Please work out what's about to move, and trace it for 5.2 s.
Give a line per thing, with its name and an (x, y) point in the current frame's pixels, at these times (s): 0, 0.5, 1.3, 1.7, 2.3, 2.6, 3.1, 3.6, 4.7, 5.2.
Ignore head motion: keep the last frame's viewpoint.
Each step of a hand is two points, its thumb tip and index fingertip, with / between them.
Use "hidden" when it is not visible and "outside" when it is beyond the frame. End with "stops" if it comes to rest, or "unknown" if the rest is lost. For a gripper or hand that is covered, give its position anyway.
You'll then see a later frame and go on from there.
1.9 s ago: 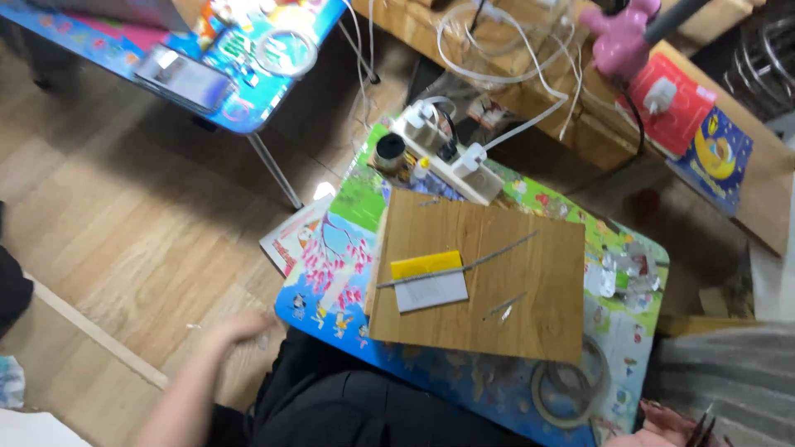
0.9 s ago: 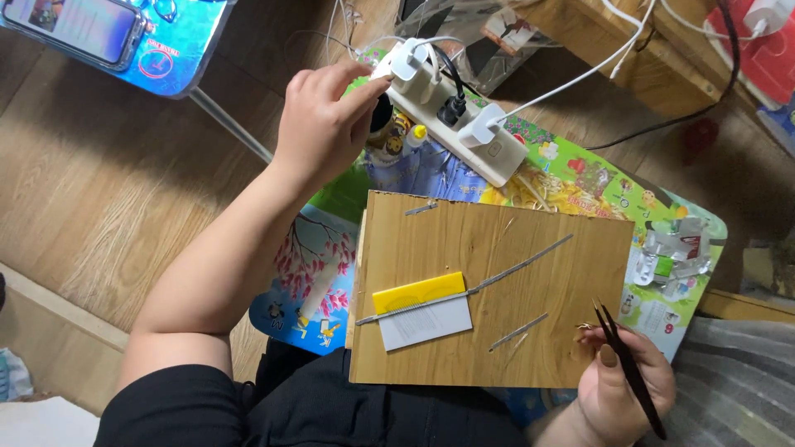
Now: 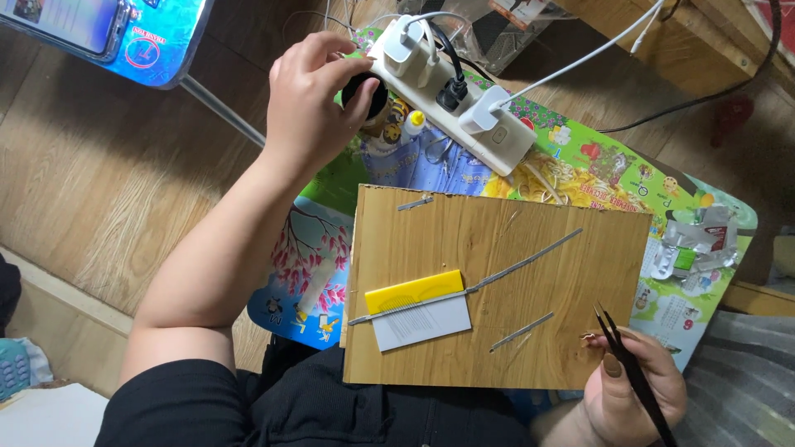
black tweezers: (636, 376) (633, 374) (628, 320) (696, 363) (692, 404) (684, 407) (680, 372) (639, 370) (622, 404) (614, 404)
left hand: (368, 84)/(368, 67) (371, 77)/(369, 75) (231, 125)/(264, 109) outside outside outside outside (542, 339)/(543, 331) (544, 326)/(550, 313) (545, 323)/(557, 308)
right hand: (607, 359)/(628, 342) (605, 357)/(625, 340) (623, 307)/(603, 295) (671, 335)/(680, 315) (666, 376)/(675, 360) (658, 380)/(666, 360) (656, 348)/(655, 328) (612, 366)/(623, 338) (583, 393)/(616, 369) (574, 390)/(603, 361)

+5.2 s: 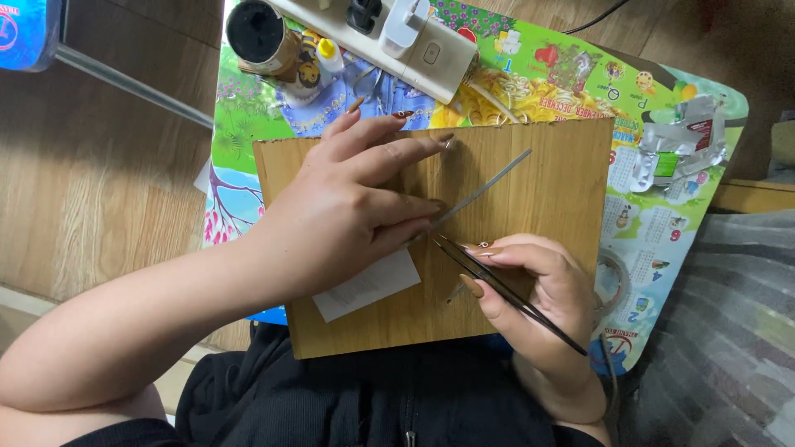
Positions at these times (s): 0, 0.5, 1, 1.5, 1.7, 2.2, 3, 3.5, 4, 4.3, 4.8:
black tweezers: (511, 296) (510, 296) (505, 307) (487, 316) (494, 313) (494, 303) (507, 310) (505, 311) (500, 310) stops
left hand: (424, 226)/(437, 209) (416, 229)/(439, 208) (413, 222)/(435, 191) (406, 219)/(433, 187) (401, 231)/(432, 185) (198, 234)/(168, 207) (197, 236)/(168, 209) (198, 235)/(167, 208) (195, 234)/(165, 208) stops
right hand: (476, 290)/(497, 256) (476, 293)/(493, 260) (467, 295)/(492, 256) (454, 284)/(465, 270) (456, 289)/(473, 275) (462, 295)/(487, 262) (476, 303)/(498, 270) (472, 298)/(491, 272) (468, 298)/(489, 271) stops

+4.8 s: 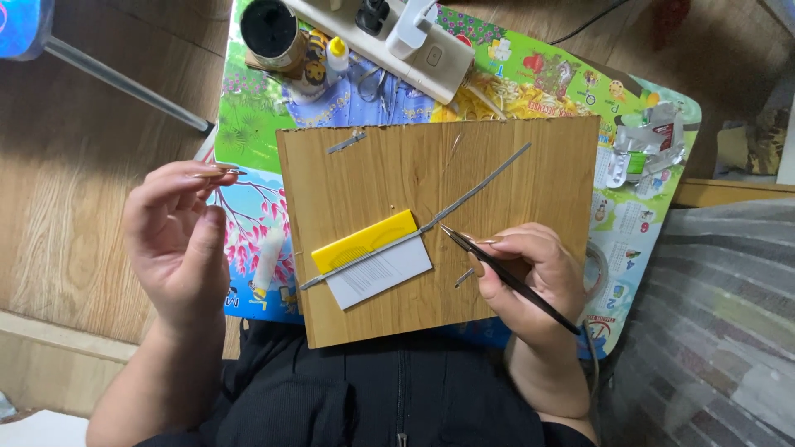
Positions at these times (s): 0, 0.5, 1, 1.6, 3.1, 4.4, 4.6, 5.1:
black tweezers: (509, 279) (502, 280) (511, 280) (505, 354) (489, 294) (479, 297) stops
left hand: (222, 214)/(198, 183) (221, 217)/(197, 188) (229, 221)/(204, 196) (336, 320)/(331, 320) (372, 226)/(391, 137) (353, 236)/(401, 148) (353, 240)/(403, 150) (381, 249)/(413, 147)
right hand: (477, 275)/(499, 245) (470, 275)/(489, 248) (480, 274)/(500, 253) (469, 345)/(489, 334) (449, 287)/(475, 265) (446, 294)/(464, 269) stops

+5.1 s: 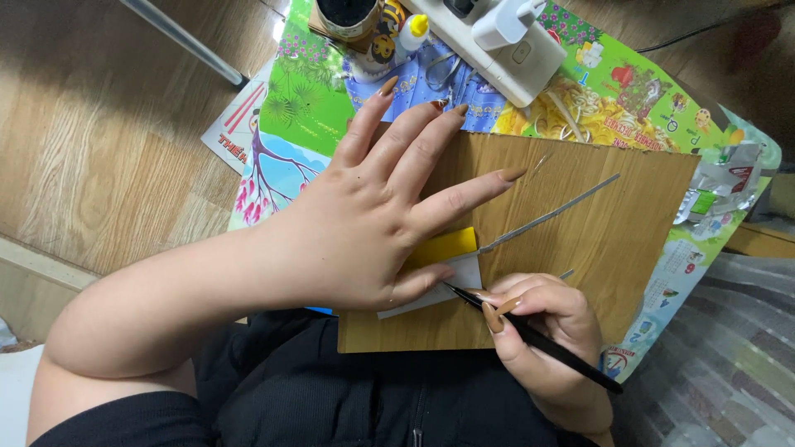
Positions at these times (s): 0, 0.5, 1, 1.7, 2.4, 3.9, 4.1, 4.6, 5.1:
black tweezers: (533, 337) (528, 335) (512, 332) (633, 370) (630, 324) (625, 315) (625, 315) (630, 317) (626, 299)
left hand: (437, 267)/(505, 168) (430, 260)/(504, 168) (420, 254)/(497, 170) (298, 80)/(288, 44) outside outside outside outside (519, 293)/(541, 289)
right hand: (489, 320)/(519, 305) (488, 321)/(528, 300) (476, 323)/(506, 301) (625, 359)/(699, 373) (610, 304)/(657, 279) (605, 295)/(654, 268) (604, 294)/(652, 270) (611, 298)/(657, 276) (551, 310)/(604, 289)

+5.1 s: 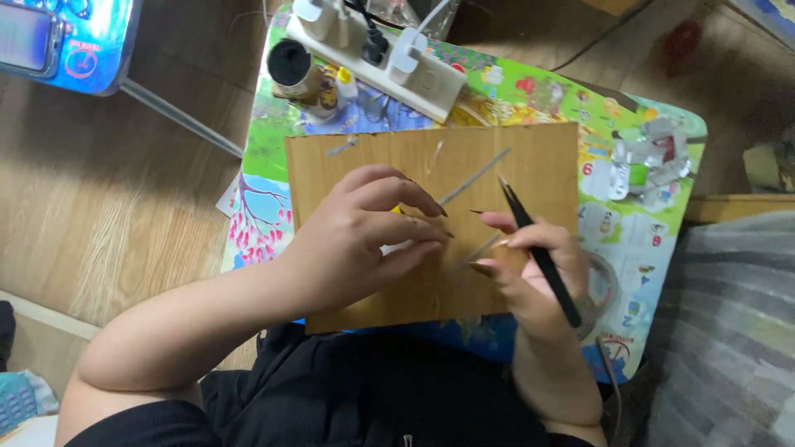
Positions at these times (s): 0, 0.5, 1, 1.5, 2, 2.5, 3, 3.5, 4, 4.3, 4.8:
black tweezers: (539, 251) (567, 317) (523, 316) (518, 314) (540, 326) (516, 318) (511, 311) (513, 313) (512, 313) (513, 314) (520, 314)
left hand: (429, 248)/(441, 239) (469, 292)/(487, 281) (464, 276)/(473, 266) (453, 252)/(473, 236) (444, 257)/(466, 232) (449, 263)/(492, 229) (449, 271)/(477, 244) (457, 264)/(468, 242) (489, 286)/(500, 281) (466, 279)/(485, 268) (452, 282)/(470, 271)
right hand: (482, 273)/(519, 245) (554, 354)/(552, 308) (485, 301)/(509, 299) (481, 296)/(505, 295) (492, 319)/(518, 308) (483, 303)/(503, 295) (477, 298)/(499, 289) (477, 302)/(499, 289) (470, 307)/(500, 286) (473, 303)/(494, 295) (476, 300)/(505, 292)

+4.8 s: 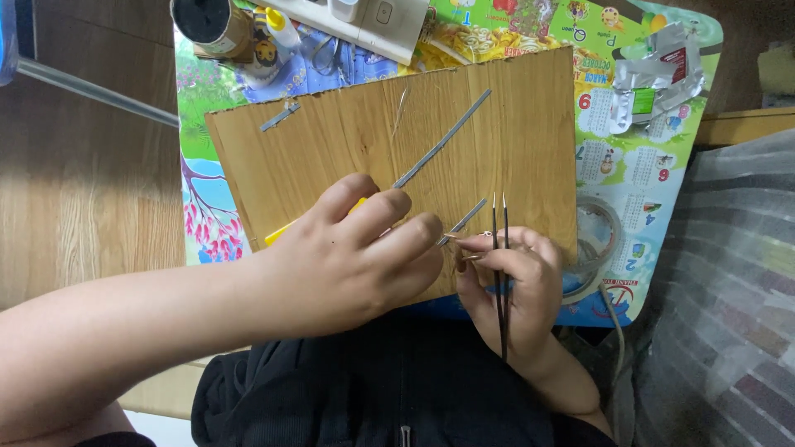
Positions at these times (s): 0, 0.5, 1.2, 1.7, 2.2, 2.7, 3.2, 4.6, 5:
black tweezers: (502, 279) (503, 278) (536, 284) (537, 312) (521, 304) (516, 318) (514, 313) (521, 280) (534, 279)
left hand: (414, 256)/(433, 240) (447, 286)/(465, 265) (479, 285)/(478, 275) (462, 253)/(453, 241) (451, 243)/(441, 244) (463, 267)/(456, 269) (464, 263)/(451, 264) (326, 259)/(314, 235) (322, 257)/(314, 237)
right hand: (452, 268)/(482, 256) (455, 266)/(484, 253) (480, 290)/(520, 269) (511, 316)/(525, 290) (485, 305)/(505, 284) (481, 319)/(496, 298) (481, 306)/(494, 298) (480, 280)/(494, 258) (494, 291)/(511, 264)

